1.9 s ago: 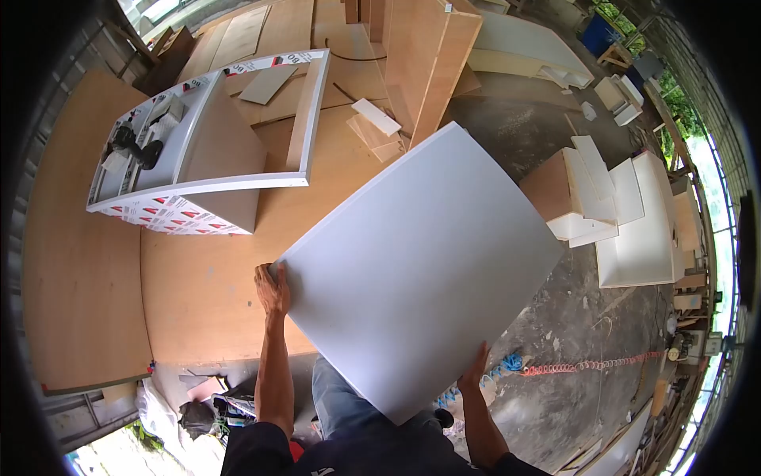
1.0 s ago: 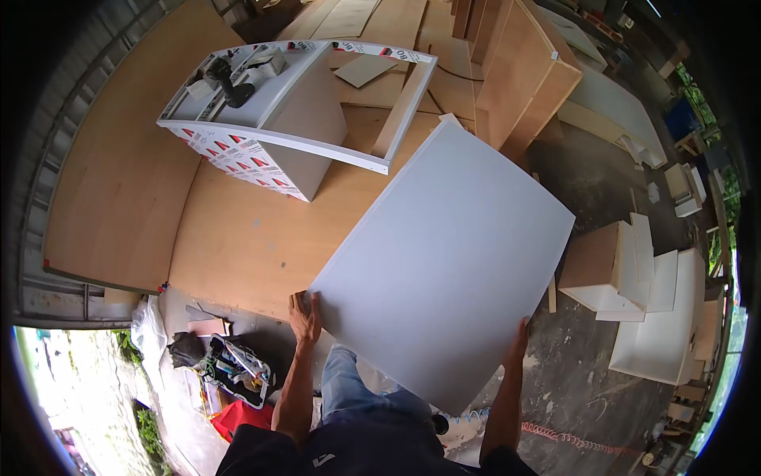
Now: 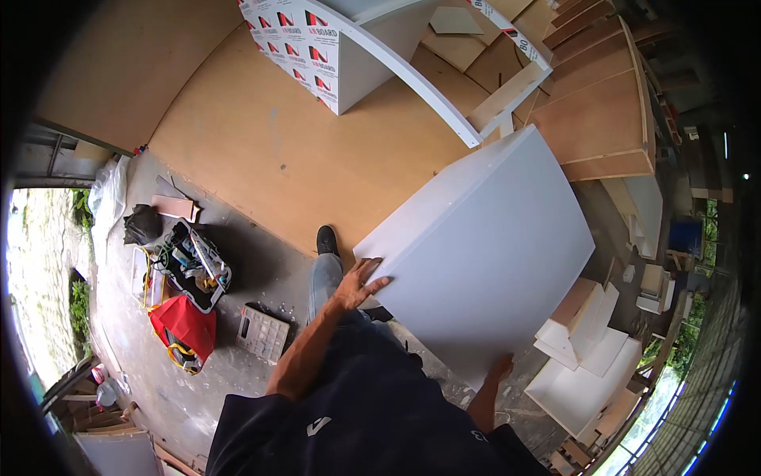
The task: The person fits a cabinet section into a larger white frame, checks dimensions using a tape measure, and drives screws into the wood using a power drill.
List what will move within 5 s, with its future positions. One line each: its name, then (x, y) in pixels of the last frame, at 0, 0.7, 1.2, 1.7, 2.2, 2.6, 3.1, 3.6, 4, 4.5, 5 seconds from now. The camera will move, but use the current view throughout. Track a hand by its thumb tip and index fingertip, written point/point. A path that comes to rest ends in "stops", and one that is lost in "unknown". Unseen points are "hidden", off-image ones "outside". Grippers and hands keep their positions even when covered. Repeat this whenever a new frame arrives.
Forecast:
white box cabinet section: (478, 250) (476, 223) (475, 231) (494, 256) (472, 221) (437, 203) (434, 233) (433, 219) (431, 206) (500, 283) (480, 318)
left hand: (387, 282)/(378, 259) (415, 266)/(400, 244) (427, 276)/(419, 251) (429, 346)/(440, 314) (366, 250)/(367, 252) (366, 214)/(368, 218) (380, 224)/(384, 229) unknown
right hand: (509, 352)/(506, 357) (499, 293)/(516, 296) (532, 155)/(555, 157) (467, 261)/(510, 249) (505, 168)/(524, 157) (466, 189)/(478, 179) (422, 220)/(442, 226) unknown

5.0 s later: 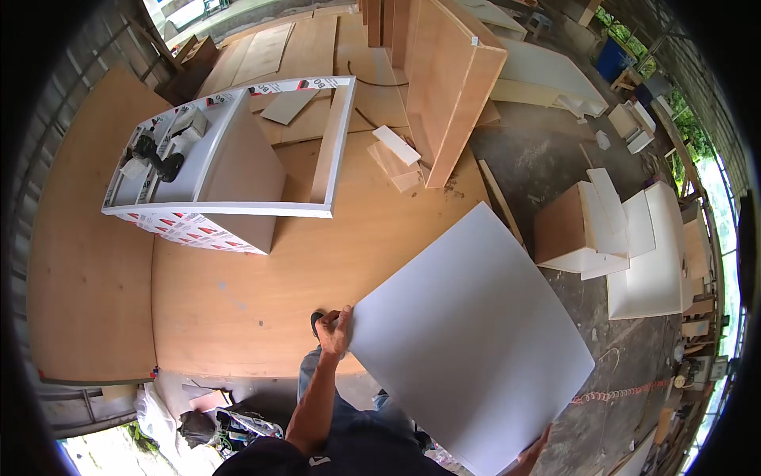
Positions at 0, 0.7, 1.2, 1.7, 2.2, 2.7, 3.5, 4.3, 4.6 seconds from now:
white box cabinet section: (470, 333) (434, 299) (434, 290) (415, 274) (400, 251) (344, 218) (286, 176) (277, 184) (283, 172)
left hand: (349, 308)/(347, 318) (310, 229)/(309, 229) (294, 197)/(300, 203) (293, 195)/(283, 215) (306, 273)/(274, 271) (273, 313)/(264, 317) (221, 265)/(220, 280) (222, 284)/(234, 284) (223, 284)/(237, 286)
right hand: (526, 427)/(530, 430) (503, 399)/(513, 389) (496, 394)/(510, 383) (475, 376)/(490, 366) (450, 361)/(466, 354) (349, 332)/(377, 310) (282, 292)/(291, 278) (376, 268)/(382, 263) (375, 254)/(390, 258)

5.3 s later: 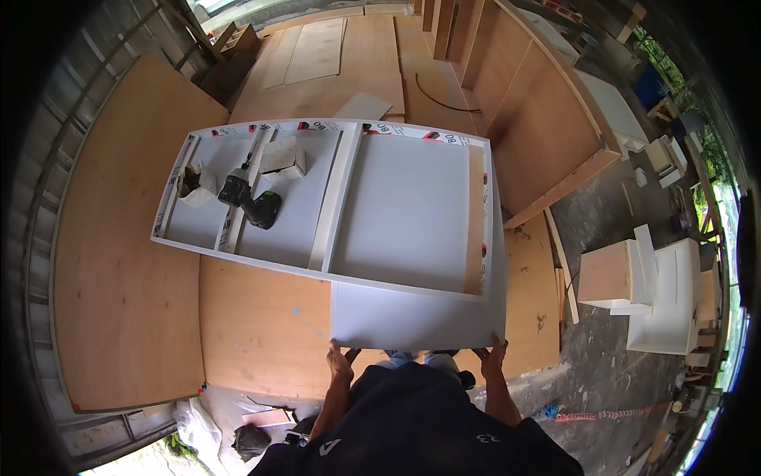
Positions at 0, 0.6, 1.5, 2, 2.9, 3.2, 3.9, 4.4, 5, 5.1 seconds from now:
white box cabinet section: (414, 236) (404, 235) (401, 233) (404, 246) (407, 242) (397, 246) (399, 239) (408, 236) (408, 222) (408, 222)
left hand: (329, 340)/(337, 336) (299, 312)/(307, 311) (399, 330)/(388, 333) (434, 335)/(422, 335) (299, 292)/(297, 290) (308, 291)/(302, 287) (309, 288)/(304, 285) (357, 318)/(337, 340) (438, 327)/(437, 346) (435, 329)/(434, 347)
right hand: (494, 334)/(496, 334) (460, 338)/(467, 333) (481, 348)/(483, 337) (558, 314)/(555, 317) (462, 312)/(451, 322) (468, 310)/(461, 317) (478, 305)/(468, 312) (499, 298)/(494, 304) (543, 227)/(535, 231) (529, 214)/(521, 218)

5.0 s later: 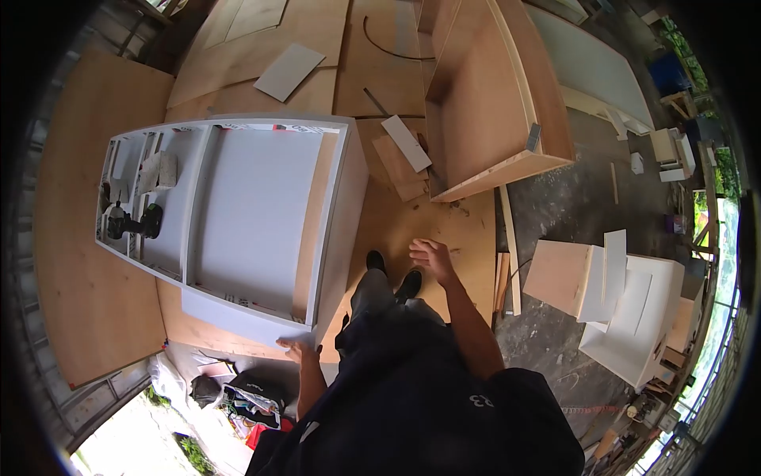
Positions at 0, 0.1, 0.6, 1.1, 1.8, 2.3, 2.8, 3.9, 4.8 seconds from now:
white box cabinet section: (264, 226) (264, 226) (264, 226) (261, 222) (262, 224) (249, 213) (251, 204) (248, 212) (237, 205)
left hand: (276, 339)/(291, 349) (275, 340)/(289, 349) (277, 341)/(288, 345) (282, 347)/(290, 347) (323, 321)/(317, 305) (304, 254)/(310, 251) (310, 254)/(316, 251) (350, 172)/(348, 175) (343, 154)/(344, 160)
right hand: (419, 242)/(413, 243) (396, 226)/(390, 227) (380, 162)/(381, 168) (360, 119)/(357, 128) (346, 123)/(353, 139) (322, 110)/(335, 124) (279, 122)/(289, 134) (233, 124)/(240, 139) (227, 117)/(235, 133)

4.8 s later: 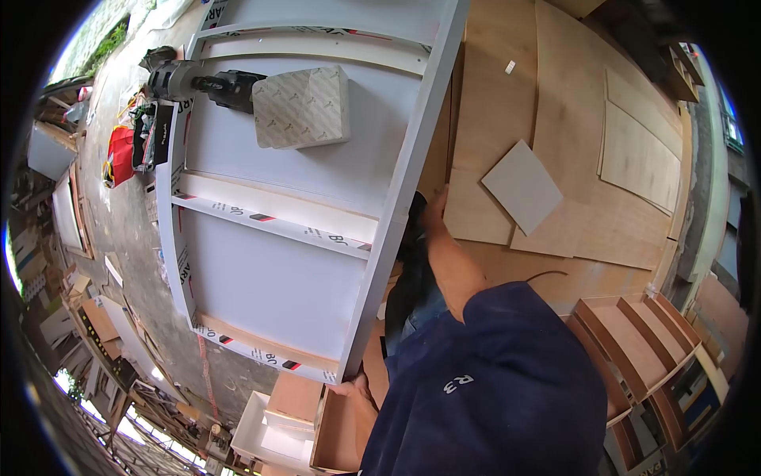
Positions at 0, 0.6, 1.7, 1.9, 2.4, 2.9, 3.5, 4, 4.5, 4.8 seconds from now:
white box cabinet section: (268, 280) (269, 278) (275, 283) (281, 284) (284, 288) (271, 288) stops
right hand: (443, 178)/(420, 175) (419, 174)/(394, 168) (410, 191)/(396, 186) (408, 211)/(409, 198) (401, 217)/(409, 210) (399, 215)/(411, 209) (397, 211)/(405, 213) stops

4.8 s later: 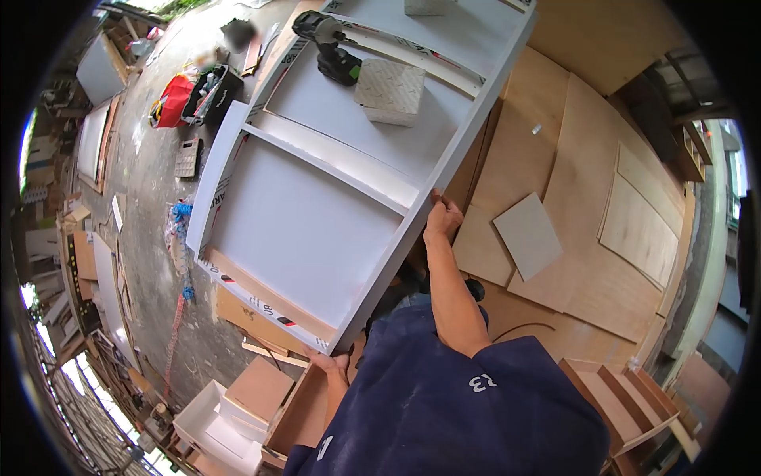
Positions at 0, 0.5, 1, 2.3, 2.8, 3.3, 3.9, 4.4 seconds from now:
left hand: (302, 343)/(313, 327) (303, 328)/(307, 328) (311, 331)/(308, 334) stops
right hand: (435, 191)/(435, 195) (434, 191)/(435, 194) (433, 192)/(433, 195) (433, 189)/(432, 194) (433, 189)/(433, 193) (432, 192)/(432, 194) (448, 203)/(443, 199) (429, 199)/(433, 197)

